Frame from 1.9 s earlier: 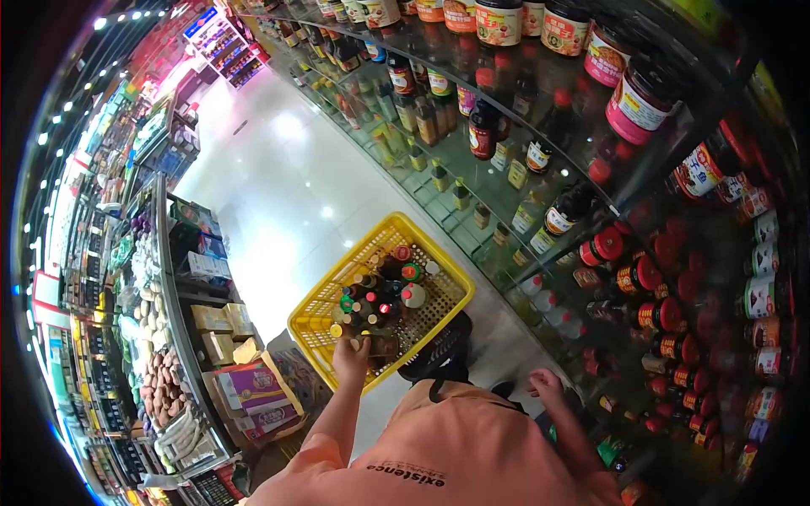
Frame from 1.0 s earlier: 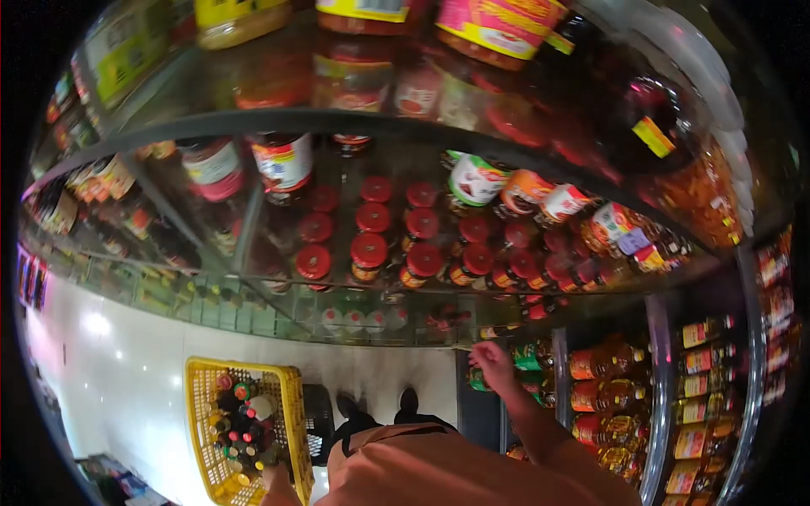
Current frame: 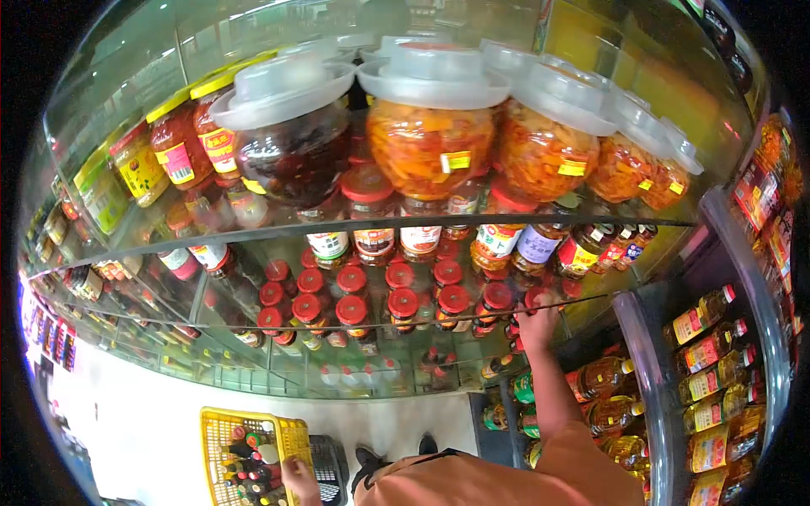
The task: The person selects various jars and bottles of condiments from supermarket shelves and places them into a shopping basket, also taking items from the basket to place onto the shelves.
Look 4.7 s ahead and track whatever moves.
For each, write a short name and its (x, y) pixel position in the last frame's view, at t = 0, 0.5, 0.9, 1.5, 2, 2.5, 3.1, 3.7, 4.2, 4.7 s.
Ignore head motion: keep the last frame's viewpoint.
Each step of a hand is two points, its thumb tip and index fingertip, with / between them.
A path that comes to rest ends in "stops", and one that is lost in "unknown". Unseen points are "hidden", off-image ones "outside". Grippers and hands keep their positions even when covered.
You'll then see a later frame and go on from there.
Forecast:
red-lidded chili sauce jar: (539, 302) (448, 409) (379, 444) (280, 457) (220, 467) (258, 476) (277, 478) (256, 476) (256, 476) hidden
purple-label jar with gold lid: (538, 244) (538, 244) (538, 244) (551, 254) (358, 408) (346, 445) (332, 455) (298, 446) (260, 451) (268, 466)
left hand: (297, 462)/(295, 460) (461, 435)/(437, 394) (390, 458)/(385, 440) (290, 464)/(274, 442) (235, 468)/(215, 460) (272, 480)/(260, 470) (286, 476)/(282, 473) (273, 459)/(263, 445) (256, 455)/(245, 438) (269, 464)/(257, 458)
right hand: (523, 306)/(536, 301) (445, 431)/(453, 405) (562, 276)/(580, 253) (547, 254)/(577, 250) (337, 416)/(342, 369) (336, 453)/(327, 431) (324, 462)/(323, 439) (292, 455)/(282, 429) (255, 460)/(233, 436) (360, 456)/(363, 446)

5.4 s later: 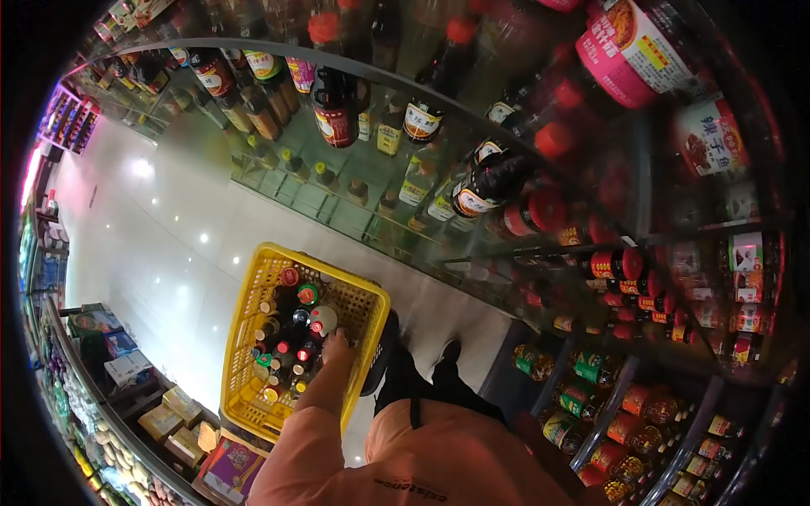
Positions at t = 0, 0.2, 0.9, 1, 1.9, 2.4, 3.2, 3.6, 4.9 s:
round jar of orange pickled chilies with clear lid: hidden hidden hidden hidden (605, 454) (435, 450) (347, 314) (349, 313) (330, 452)

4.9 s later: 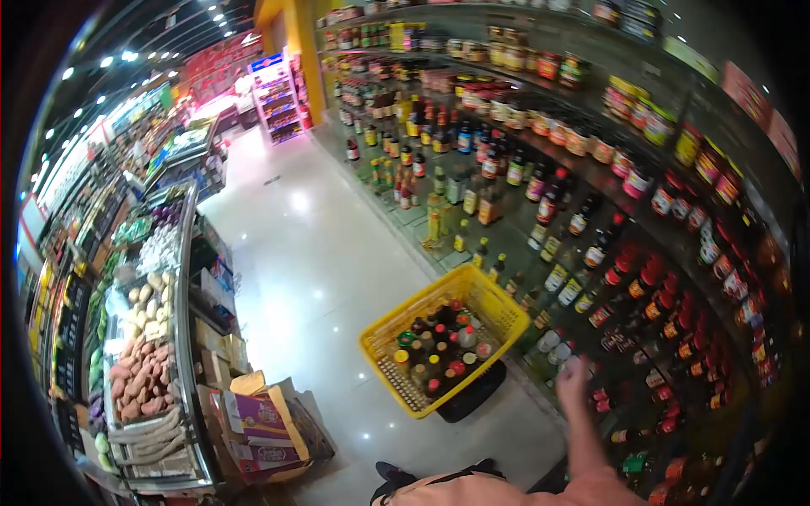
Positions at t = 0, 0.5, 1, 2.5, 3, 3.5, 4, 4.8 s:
black basket with pink rim: (473, 393) (477, 393) hidden (419, 327) stops
left hand: (363, 499)/(361, 498) (297, 500)/(301, 500) unknown
right hand: (567, 373)/(571, 363) (375, 412)/(377, 402) unknown

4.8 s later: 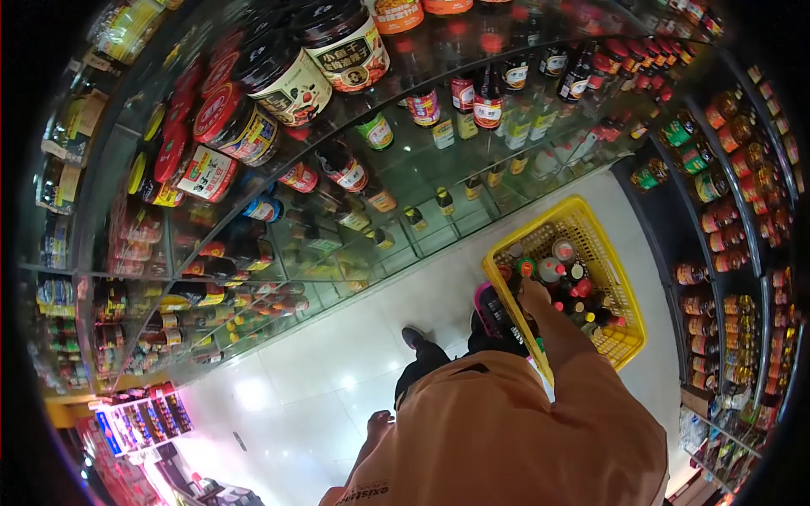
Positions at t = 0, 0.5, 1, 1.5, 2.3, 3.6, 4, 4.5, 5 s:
wide dark sauce bottle with gold neck and yellow label: (526, 286) (545, 292) (446, 325) (274, 362) (194, 312) hidden hidden hidden (206, 291)
slim bottle with green and cream label: hidden hidden hidden hidden hidden (542, 313) (544, 307) (510, 321) (332, 374)
left hand: (391, 413)/(390, 411) (385, 403)/(387, 403) (387, 371)/(365, 335) (231, 375)/(232, 368) (175, 318)/(169, 316) (353, 400)/(353, 398) (364, 399)/(364, 397) (436, 355)/(421, 316) (340, 405)/(336, 380)
right hand: (521, 294)/(526, 288) (560, 288)/(563, 279) (439, 335)/(441, 321) (253, 389)/(244, 362) (393, 359)/(395, 353) (534, 313)/(544, 306) (550, 310)/(554, 306) (563, 300)/(564, 296) (327, 364)/(329, 347)

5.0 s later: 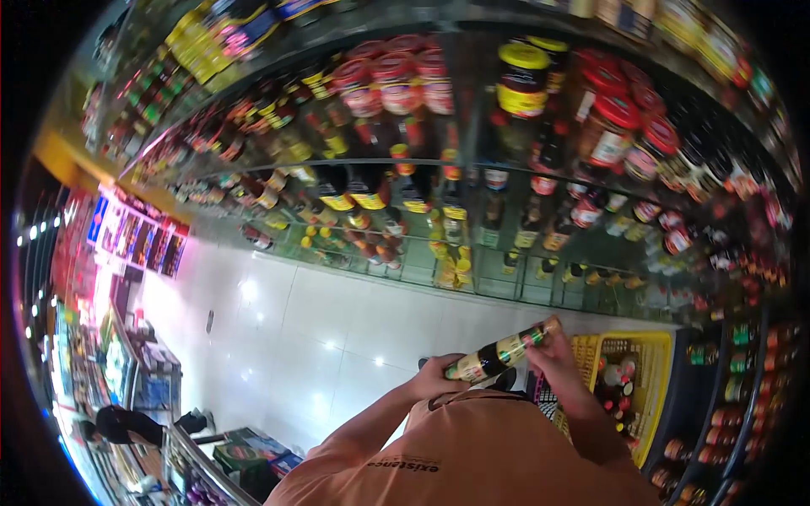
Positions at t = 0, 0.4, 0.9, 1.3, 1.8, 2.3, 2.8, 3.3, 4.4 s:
slim bottle with green and cream label: (499, 354) (398, 334) (403, 251) (412, 233) (412, 226) hidden hidden hidden hidden
dark bottle with yellow label and red neck band: hidden hidden hidden hidden hidden hidden hidden (610, 415) (645, 401)
left hand: (468, 385)/(471, 360) (382, 359)/(382, 340) (331, 403)/(333, 405) (336, 404)/(337, 406) (320, 383)/(321, 384) (300, 348)/(303, 346) (341, 300)/(343, 303) (405, 347)/(407, 345) (456, 335)/(456, 332)
right hand: (529, 345)/(533, 331) (399, 331)/(405, 317) (406, 265)/(406, 250) (413, 242)/(412, 228) (405, 220)/(413, 209) (414, 286)/(421, 282) (464, 373)/(469, 378) (595, 412)/(600, 415) (659, 417)/(659, 415)

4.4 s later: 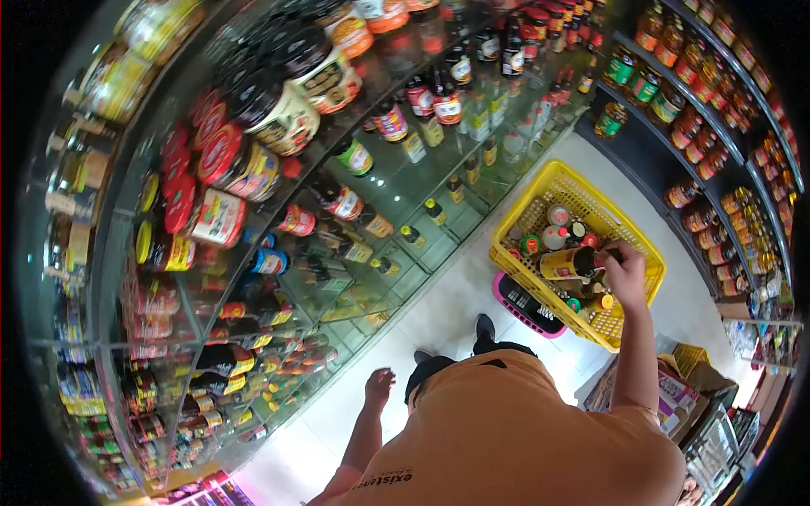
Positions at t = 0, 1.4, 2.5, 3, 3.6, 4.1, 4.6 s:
dark bottle with yellow label and red neck band: (573, 263) (293, 482) (230, 476) (222, 463) (216, 440) (215, 432) hidden
left hand: (391, 375)/(390, 370) (299, 493)/(303, 482) (232, 473)/(235, 472) (224, 465)/(223, 466) (216, 439)/(216, 437) (218, 430)/(216, 430) (253, 453)/(257, 453)
right hand: (605, 258)/(604, 255) (280, 474)/(278, 468) (230, 475)/(222, 470) (220, 451)/(211, 442) (228, 452)/(218, 439) stops

